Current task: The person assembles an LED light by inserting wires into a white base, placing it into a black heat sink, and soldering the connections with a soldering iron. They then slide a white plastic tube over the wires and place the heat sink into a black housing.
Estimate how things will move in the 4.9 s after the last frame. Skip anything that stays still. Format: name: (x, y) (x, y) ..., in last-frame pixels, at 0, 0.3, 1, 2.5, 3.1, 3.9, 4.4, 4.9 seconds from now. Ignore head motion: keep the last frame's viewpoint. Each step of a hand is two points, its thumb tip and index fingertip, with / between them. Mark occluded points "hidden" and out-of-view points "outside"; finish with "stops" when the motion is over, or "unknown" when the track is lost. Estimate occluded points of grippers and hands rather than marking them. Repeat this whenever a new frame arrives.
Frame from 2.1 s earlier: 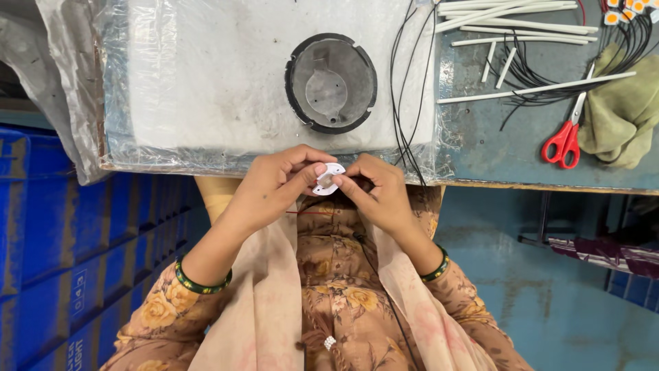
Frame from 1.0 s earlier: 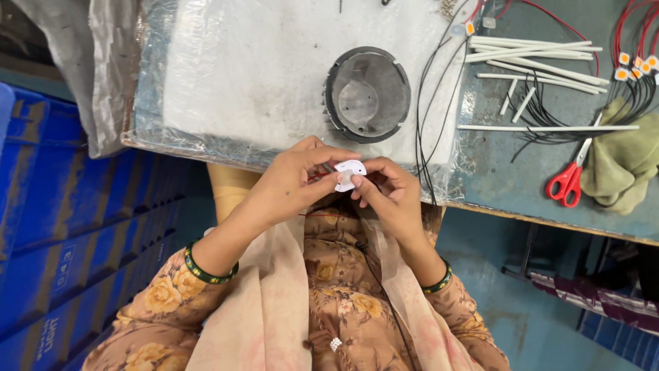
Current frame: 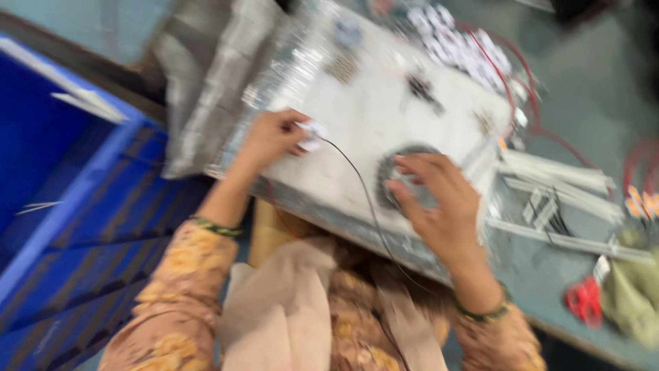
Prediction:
white LED holder with chip and red and black wires: (310, 135) (307, 120) (311, 110) (310, 114) (347, 167) (399, 224) (399, 224) (404, 232)
small grey paste applicator stick: hidden hidden (350, 14) outside (401, 157) (415, 227) (416, 228) (427, 235)
left hand: (308, 131)/(312, 121) (302, 122)/(306, 108) (307, 111)/(311, 100) (304, 114)/(309, 101) (336, 166)/(342, 156) (387, 221)/(397, 205) (386, 220)/(395, 205) (391, 228)/(401, 214)
right hand: (393, 183)/(402, 160) (378, 43)/(385, 23) (354, 10)/(354, 3) outside (427, 162)/(425, 157) (438, 236)/(437, 225) (437, 239)/(436, 229) (448, 252)/(451, 243)

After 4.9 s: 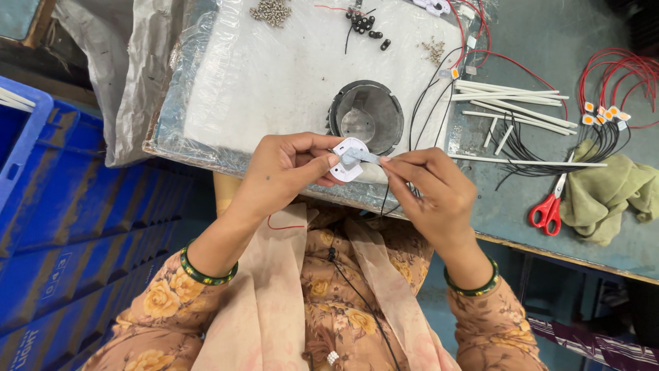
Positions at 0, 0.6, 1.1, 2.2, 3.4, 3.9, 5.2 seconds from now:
white LED holder with chip and red and black wires: (348, 160) (328, 147) (272, 112) (342, 191) (360, 133) (356, 121) (343, 137)
round black heat sink: (367, 116) (367, 116) (367, 116) (367, 116) (367, 116) (367, 116) (334, 130)
small grey paste applicator stick: (367, 157) (354, 109) outside hidden hidden hidden hidden
left hand: (333, 157)/(344, 143) (311, 148)/(323, 133) (256, 110)/(267, 102) (327, 189)/(340, 175) (336, 151)/(352, 143) (332, 132)/(332, 132) (323, 176)/(335, 149)
right hand: (390, 170)/(389, 158) (382, 119)/(381, 107) outside (368, 205)/(367, 187) (380, 119)/(372, 121) (365, 104)/(365, 103) (362, 120)/(366, 102)

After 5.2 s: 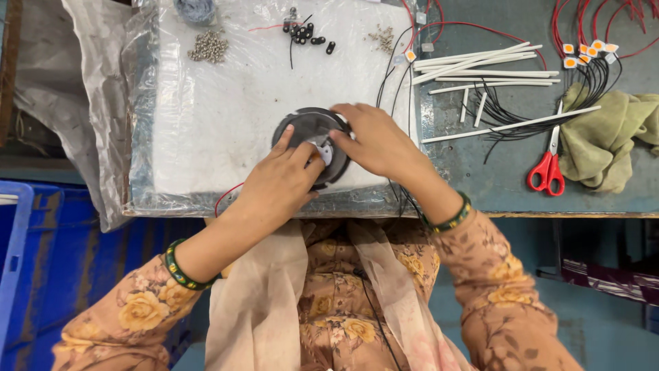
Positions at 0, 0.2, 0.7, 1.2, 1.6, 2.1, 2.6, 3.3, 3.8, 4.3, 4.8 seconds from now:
round black heat sink: (312, 147) (324, 153) (329, 150) (332, 151) (331, 153) (331, 152) (331, 152) (330, 154) (330, 155) stops
left hand: (312, 197)/(317, 168) (311, 188)/(321, 169) (309, 193)/(326, 166) (311, 181)/(321, 168) (312, 194)/(326, 163) (309, 181)/(328, 160) (308, 181)/(321, 165) (309, 193)/(327, 166) (307, 186)/(324, 168) (300, 177)/(322, 164) (303, 180)/(318, 171)
right hand: (335, 133)/(336, 112) (350, 153)/(351, 132) (353, 201)/(376, 112) (330, 202)/(357, 120) (330, 203)/(357, 121) (329, 201)/(356, 120) (329, 202)/(357, 121) (329, 203)/(358, 119) (341, 208)/(355, 119) (396, 45)/(400, 43) (397, 45)/(398, 43)

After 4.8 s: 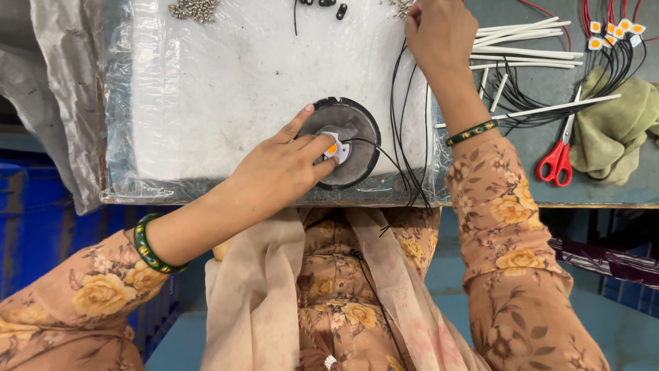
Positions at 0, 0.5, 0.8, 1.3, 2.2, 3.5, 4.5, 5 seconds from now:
right hand: (414, 18)/(416, 16) (410, 19)/(414, 12) (416, 19)/(417, 12) (409, 21)/(413, 11) (398, 43)/(398, 43) (350, 155)/(349, 151) (347, 129)/(349, 122) unknown

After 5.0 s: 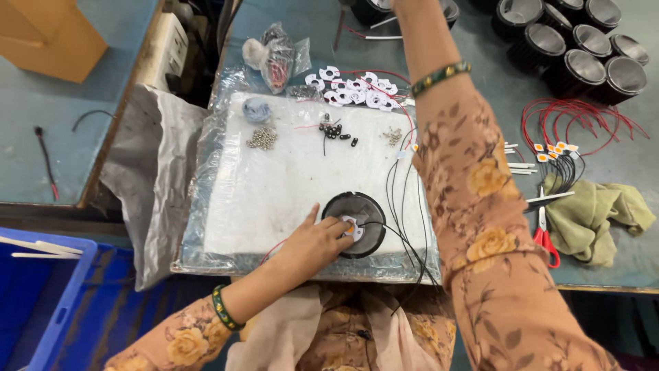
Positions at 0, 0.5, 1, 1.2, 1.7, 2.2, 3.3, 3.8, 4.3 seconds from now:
white LED holder with chip and red and black wires: (350, 228) (354, 235) (356, 235) stops
green electric screwdriver: hidden hidden (494, 197) (494, 196) (487, 194) (474, 189) hidden hidden hidden
left hand: (334, 255)/(351, 238) (337, 258)/(350, 247) (338, 267)/(352, 248) (339, 270)/(354, 248) (340, 269)/(356, 248) (346, 259)/(359, 249) (347, 249)/(342, 220) (344, 234)/(343, 203) (343, 229)/(340, 208)

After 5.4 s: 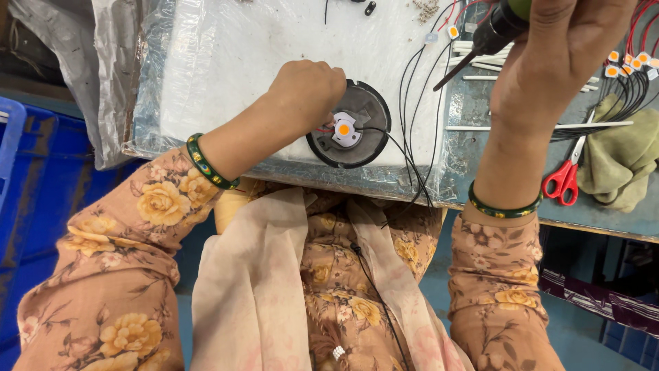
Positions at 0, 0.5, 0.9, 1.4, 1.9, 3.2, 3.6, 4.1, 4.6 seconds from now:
green electric screwdriver: (510, 16) (639, 11) outside (642, 97) (602, 106) (507, 22) (482, 18) (464, 27) (454, 12)
left hand: (327, 120)/(324, 92) (380, 42)/(377, 22) (409, 35)/(412, 37) (343, 101)/(339, 97) (316, 121)/(313, 125) (347, 180)/(334, 97) (340, 172)/(338, 105) (341, 172)/(337, 104) (344, 171)/(310, 75)
right hand: outside (586, 48)/outside (593, 149)/(611, 109) (548, 149)/(565, 116) (520, 154)/(535, 115) (453, 28)/(447, 28) (401, 34)/(408, 28) (390, 43)/(399, 34) (327, 57)/(347, 48)

